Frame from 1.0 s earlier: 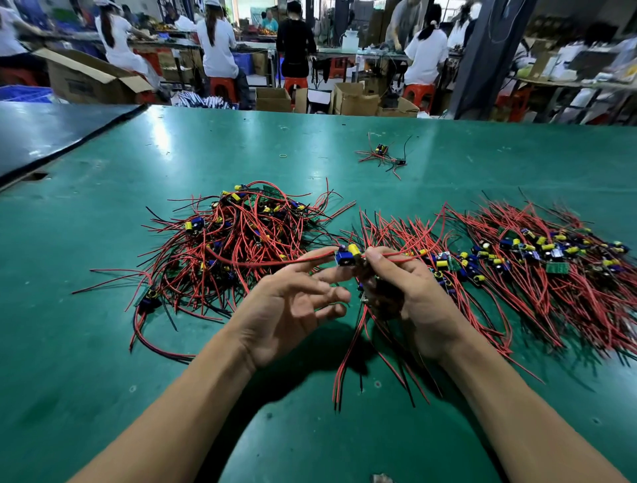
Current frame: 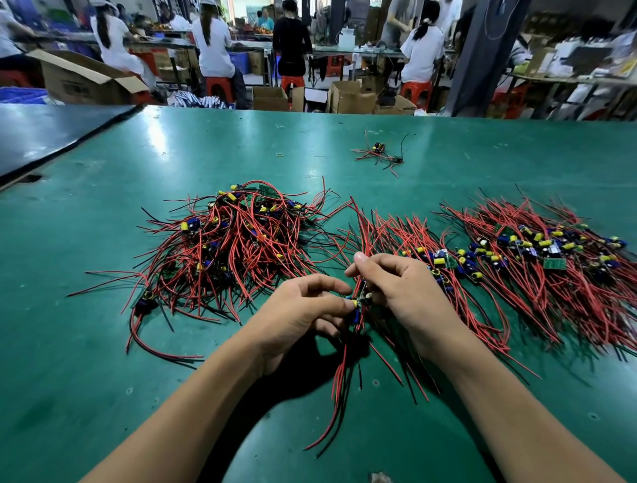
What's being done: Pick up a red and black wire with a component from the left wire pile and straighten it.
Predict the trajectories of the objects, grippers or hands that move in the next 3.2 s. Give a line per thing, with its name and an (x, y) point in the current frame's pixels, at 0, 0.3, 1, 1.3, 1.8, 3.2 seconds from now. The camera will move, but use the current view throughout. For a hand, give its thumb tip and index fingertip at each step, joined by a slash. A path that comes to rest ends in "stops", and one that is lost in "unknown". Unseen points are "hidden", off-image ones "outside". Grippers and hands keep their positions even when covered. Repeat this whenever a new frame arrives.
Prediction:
red and black wire with component: (355, 312) (351, 315) (342, 326) (341, 325) (334, 318) (329, 317)
left hand: (351, 305)/(352, 293) (351, 290)/(354, 296) (358, 305)/(352, 310) (354, 302)/(356, 304) (355, 297)/(350, 309) (349, 288)/(349, 298)
right hand: (356, 253)/(349, 279) (343, 255)/(337, 280) (389, 230)/(353, 262) (369, 237)/(340, 274) (390, 230)/(359, 259) (401, 224)/(373, 247)

